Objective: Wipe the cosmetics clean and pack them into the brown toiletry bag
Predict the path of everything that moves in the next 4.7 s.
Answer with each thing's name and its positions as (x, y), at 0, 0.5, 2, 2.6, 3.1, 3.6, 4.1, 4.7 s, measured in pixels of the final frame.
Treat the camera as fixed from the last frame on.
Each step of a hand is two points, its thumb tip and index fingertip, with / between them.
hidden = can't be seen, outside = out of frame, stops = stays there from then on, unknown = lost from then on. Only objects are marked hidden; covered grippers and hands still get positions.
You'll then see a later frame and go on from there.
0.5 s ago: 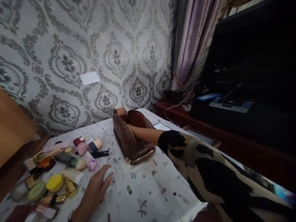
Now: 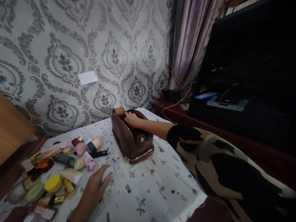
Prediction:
red cosmetic jar with rose-gold lid: (77, 142) (77, 142) (77, 142) (77, 142) (77, 142) (77, 142) (77, 142) (86, 150)
white wet wipe: (107, 175) (107, 175) (95, 168) (87, 162) (79, 140) (78, 138) (71, 141) (77, 153)
left hand: (111, 173)/(112, 169) (110, 174)/(111, 168) (98, 169)/(99, 167) (90, 158)/(91, 157) (81, 137)/(79, 134) (81, 137)/(78, 135) (76, 138)/(73, 136) (80, 135)/(76, 133)

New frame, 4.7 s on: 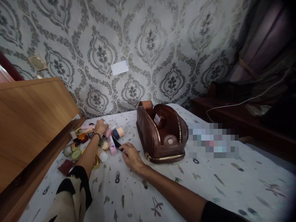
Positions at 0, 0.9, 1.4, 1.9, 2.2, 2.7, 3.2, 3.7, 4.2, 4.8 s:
red cosmetic jar with rose-gold lid: (113, 135) (129, 156) (132, 156) (128, 165) (130, 161) (133, 157) (134, 159) (131, 159) (133, 155) (128, 170)
white wet wipe: (104, 136) (114, 166) (119, 168) (114, 168) (115, 167) (124, 166) (125, 169) (115, 163) (122, 164) (116, 163)
left hand: (108, 121)/(105, 119) (115, 149)/(116, 147) (119, 158)/(119, 155) (115, 152)/(116, 152) (116, 152)/(119, 150) (126, 164)/(124, 148) (125, 162)/(126, 147) (117, 153)/(115, 151) (120, 157)/(124, 149) (116, 153)/(118, 149)
right hand: (124, 152)/(117, 149) (120, 164)/(124, 153) (124, 166)/(126, 152) (121, 173)/(121, 158) (121, 172)/(122, 157) (122, 166)/(125, 153) (125, 165)/(123, 153) (121, 169)/(123, 154) (122, 163)/(126, 152) (118, 181)/(119, 167)

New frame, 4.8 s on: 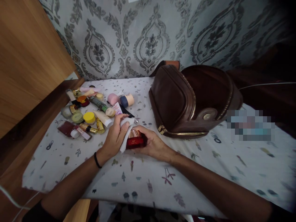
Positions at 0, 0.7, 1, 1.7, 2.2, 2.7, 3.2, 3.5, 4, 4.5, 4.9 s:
red cosmetic jar with rose-gold lid: (136, 139) (138, 135) (140, 131) (137, 131) (140, 130) (140, 129) (137, 133) (140, 128) (142, 126) stops
white wet wipe: (126, 133) (127, 133) (130, 138) (124, 137) (125, 141) (123, 142) (124, 135) (126, 136) (129, 138) (126, 136) (127, 135)
left hand: (128, 122)/(129, 117) (130, 123)/(131, 124) (132, 128)/(136, 125) (127, 126)/(131, 125) (130, 131)/(130, 129) (129, 134)/(129, 132) (127, 124)/(127, 121) (129, 126)/(130, 123) (132, 130)/(134, 128) (127, 126)/(130, 123) (128, 125)/(130, 122)
right hand: (129, 151)/(131, 137) (133, 142)/(134, 128) (134, 138)/(138, 127) (134, 137)/(136, 124) (135, 133)/(140, 124) (136, 132)/(140, 123) (136, 137)/(138, 125) (140, 128)/(141, 123) (142, 124)/(141, 119) (145, 121)/(136, 123) (143, 123)/(138, 121)

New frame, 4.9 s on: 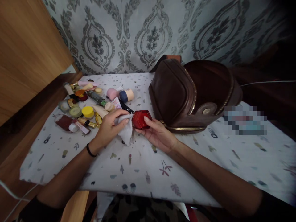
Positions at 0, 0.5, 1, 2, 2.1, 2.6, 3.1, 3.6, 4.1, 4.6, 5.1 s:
white wet wipe: (126, 129) (131, 132) (131, 134) (127, 130) (127, 131) (129, 131) (131, 135) (125, 121) (131, 134) (131, 132) (129, 131)
left hand: (128, 119)/(130, 116) (131, 123)/(132, 120) (131, 125)/(137, 123) (127, 118)/(128, 115) (127, 119)/(128, 116) (129, 120)/(130, 117) (132, 124)/(139, 124) (126, 119)/(130, 117) (131, 123)/(131, 120) (130, 121)/(129, 118) (130, 121)/(131, 120)
right hand: (143, 117)/(138, 115) (142, 116)/(139, 113) (145, 112)/(136, 115) (143, 113)/(134, 118) (143, 112)/(133, 119) (144, 111)/(134, 120) (147, 110)/(133, 118) (145, 111)/(135, 118) (150, 110)/(140, 113) (143, 114)/(137, 114) (139, 121)/(138, 114)

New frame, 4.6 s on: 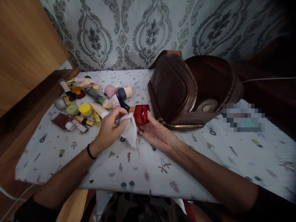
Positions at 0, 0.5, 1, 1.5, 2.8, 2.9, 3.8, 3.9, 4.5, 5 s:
left hand: (129, 119)/(128, 116) (129, 119)/(130, 117) (128, 118)/(130, 116) (127, 115)/(129, 113) (130, 120)/(135, 118) (130, 119)/(134, 117) (129, 118)/(133, 113) (130, 119)/(134, 113) (126, 117)/(128, 113) (131, 120)/(136, 118)
right hand: (142, 111)/(136, 112) (138, 119)/(137, 111) (142, 113)/(135, 117) (141, 117)/(134, 115) (142, 112)/(134, 118) (143, 110)/(133, 119) (143, 109)/(136, 118) (144, 108)/(137, 117) (141, 115)/(136, 116) (138, 118)/(135, 114)

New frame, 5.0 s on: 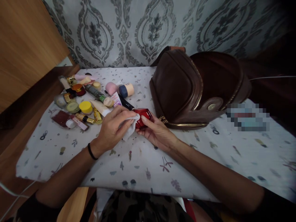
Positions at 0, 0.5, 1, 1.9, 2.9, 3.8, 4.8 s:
left hand: (132, 118)/(138, 116) (127, 113)/(131, 111) (130, 116)/(134, 113) (131, 117)/(135, 113) (130, 116)/(131, 113) (133, 123)/(139, 121) (131, 119)/(131, 114)
right hand: (140, 116)/(137, 112) (142, 113)/(136, 112) (146, 106)/(134, 119) (146, 106)/(137, 117) (144, 107)/(137, 113) (144, 108)/(137, 118) (145, 117)/(136, 112)

